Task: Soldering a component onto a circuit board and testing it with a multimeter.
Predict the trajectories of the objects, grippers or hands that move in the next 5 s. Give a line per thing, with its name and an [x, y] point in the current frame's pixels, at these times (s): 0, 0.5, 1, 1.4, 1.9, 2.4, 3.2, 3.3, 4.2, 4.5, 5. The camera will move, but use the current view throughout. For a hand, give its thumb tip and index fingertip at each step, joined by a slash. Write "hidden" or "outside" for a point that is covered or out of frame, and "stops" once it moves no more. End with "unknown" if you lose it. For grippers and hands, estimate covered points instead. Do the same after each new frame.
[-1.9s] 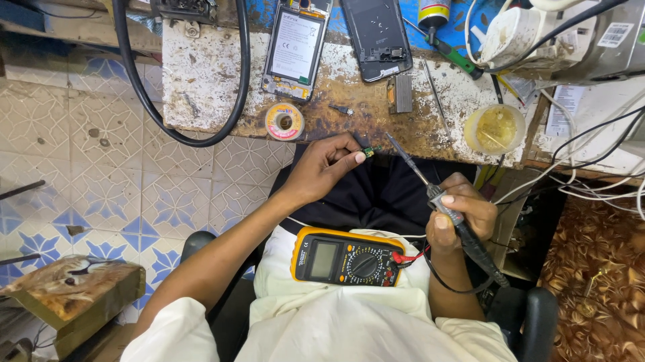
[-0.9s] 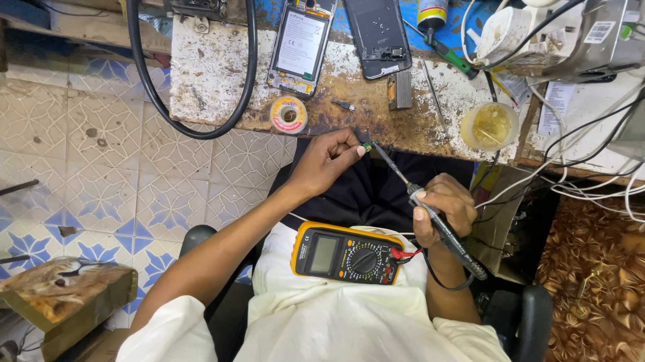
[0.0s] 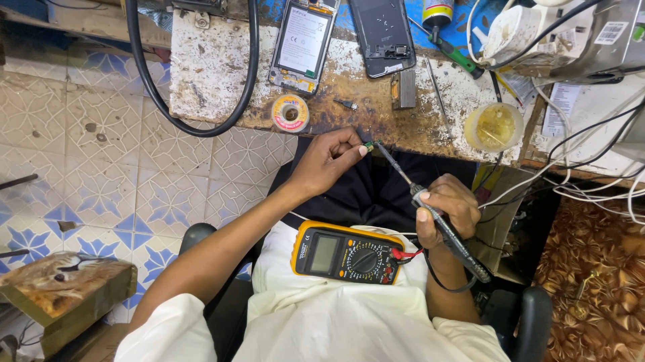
soldering iron: [429, 205] [429, 204] [429, 203] [428, 202] [429, 203] [429, 204] [429, 201] [431, 202] [449, 200] stops
small black and silver connector: [347, 104] [347, 104] [347, 104] [347, 104] [347, 104] [347, 104] [347, 104] [347, 104] [344, 99] [324, 87] [324, 87]
left hand: [363, 148]/[359, 159] [363, 148]/[359, 159] [363, 149]/[359, 159] [362, 149]/[359, 159] [362, 149]/[359, 159] [362, 148]/[360, 159] [362, 149]/[360, 159] [361, 149]/[359, 159] [363, 146]/[370, 151] [367, 148]/[370, 156] [361, 139]/[364, 149]
right hand: [418, 213]/[420, 197] [420, 211]/[420, 197] [420, 211]/[421, 196] [420, 210]/[420, 197] [421, 211]/[421, 197] [422, 211]/[422, 197] [422, 208]/[423, 194] [425, 209]/[425, 194] [443, 211]/[444, 192] stops

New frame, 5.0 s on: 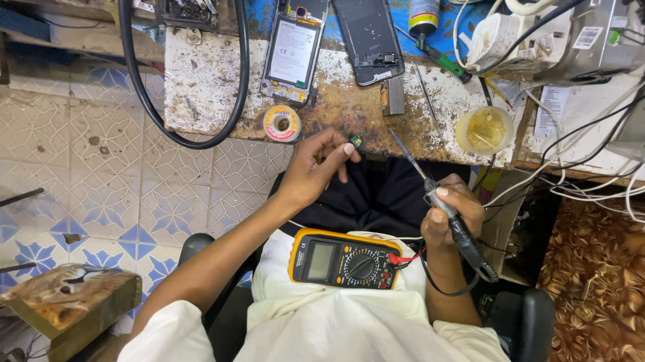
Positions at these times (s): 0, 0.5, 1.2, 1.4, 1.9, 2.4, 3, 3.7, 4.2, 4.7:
soldering iron: [441, 201] [441, 202] [441, 203] [440, 202] [441, 202] [429, 192] [398, 88] [391, 115] [405, 131] [428, 192]
small green circuit board: [356, 141] [347, 135] [346, 133] [346, 133] [345, 132] [352, 136] [365, 143] [366, 145] [361, 142] [361, 142]
small grey metal transformer block: [393, 96] [393, 96] [393, 96] [393, 96] [393, 96] [393, 96] [390, 103] [378, 129] [377, 124] [377, 124]
left hand: [350, 147]/[355, 156] [349, 147]/[331, 143] [334, 140]/[355, 120] [355, 144]/[355, 127] [339, 140]/[342, 122] [352, 143]/[349, 131] [362, 149]/[362, 135] [364, 149]/[361, 136] [326, 104]/[323, 104] [298, 96]/[309, 102]
right hand: [436, 215]/[436, 194] [436, 215]/[436, 194] [436, 215]/[436, 195] [436, 212]/[435, 193] [436, 216]/[435, 195] [416, 204]/[417, 186] [405, 113]/[383, 92] [377, 145]/[372, 118] [380, 160]/[385, 139] [412, 215]/[415, 193]

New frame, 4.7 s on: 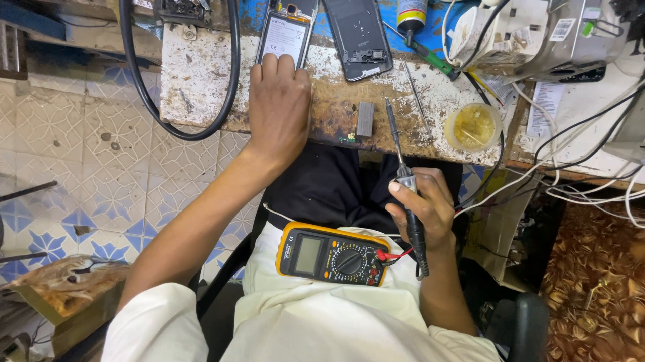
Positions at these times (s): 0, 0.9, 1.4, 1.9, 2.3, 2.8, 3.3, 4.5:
small black and silver connector: hidden hidden [351, 157] [347, 147] [342, 144] stops
left hand: [286, 90]/[297, 96] [315, 91]/[302, 85] [349, 164]/[349, 162] [343, 155]/[346, 154] [336, 151]/[338, 151] [341, 149]/[350, 151] [347, 149]/[354, 158] [344, 147]/[353, 163]
right hand: [391, 208]/[394, 186] [395, 212]/[397, 194] [398, 216]/[401, 196] [390, 209]/[391, 192] [389, 203]/[392, 190] [391, 202]/[395, 188] [392, 202]/[396, 188] [401, 234]/[407, 211]

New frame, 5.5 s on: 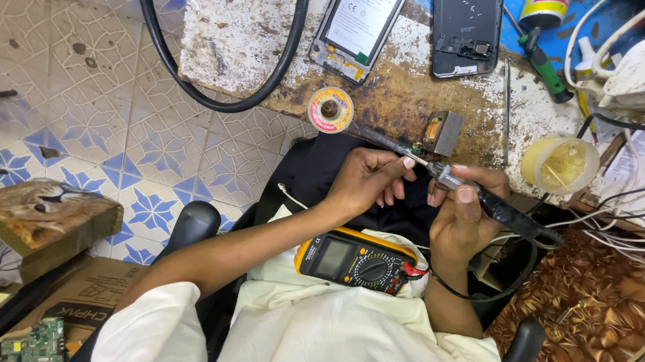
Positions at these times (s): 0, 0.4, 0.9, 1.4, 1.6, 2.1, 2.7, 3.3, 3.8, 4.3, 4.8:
soldering iron: [450, 180] [446, 177] [475, 194] [511, 218] [508, 210] [499, 203] [503, 212] [499, 205] stops
right hand: [466, 188]/[460, 173] [457, 182]/[451, 167] [494, 207]/[490, 194] [541, 227]/[527, 215] [551, 226]/[529, 208] [527, 206]/[510, 201] [527, 219]/[519, 214] [511, 211]/[517, 207] [509, 209]/[513, 203] stops

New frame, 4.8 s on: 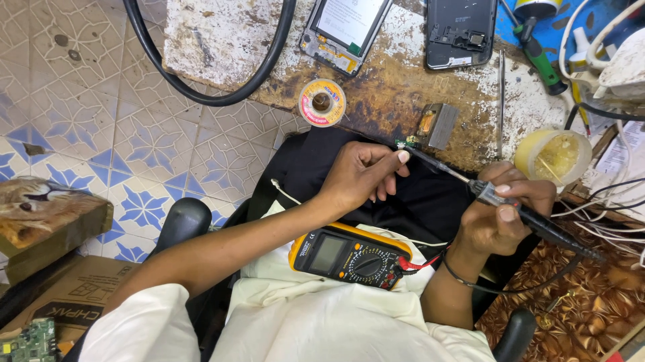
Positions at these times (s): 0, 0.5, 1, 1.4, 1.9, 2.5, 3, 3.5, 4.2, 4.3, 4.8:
soldering iron: [492, 195] [491, 195] [503, 204] [483, 201] [478, 198] stops
right hand: [503, 204]/[507, 197] [501, 204]/[504, 196] [512, 214]/[520, 207] [483, 209]/[490, 195] [478, 205]/[485, 192] [483, 208]/[489, 194] [475, 206]/[483, 196] [473, 207]/[480, 196] [480, 211]/[488, 198] [479, 212]/[489, 198] [475, 207]/[483, 196]

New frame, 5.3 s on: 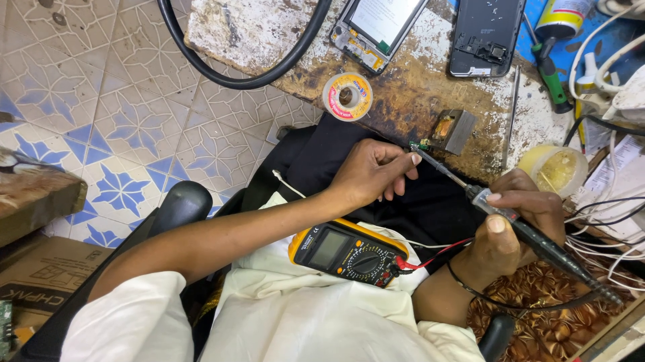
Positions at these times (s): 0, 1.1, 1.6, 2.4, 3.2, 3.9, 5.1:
soldering iron: [495, 204] [500, 205] [497, 204] [492, 205] [527, 228] outside [482, 107]
left hand: [418, 156]/[412, 182] [418, 155]/[412, 182] [412, 159]/[412, 183] [412, 158]/[412, 183] [414, 158]/[413, 182] [426, 167]/[422, 189] [421, 161]/[426, 177]
right hand: [494, 216]/[500, 203] [501, 218]/[507, 205] [498, 214]/[503, 203] [491, 213]/[497, 203] [543, 245]/[544, 231] outside [439, 151]/[449, 116]

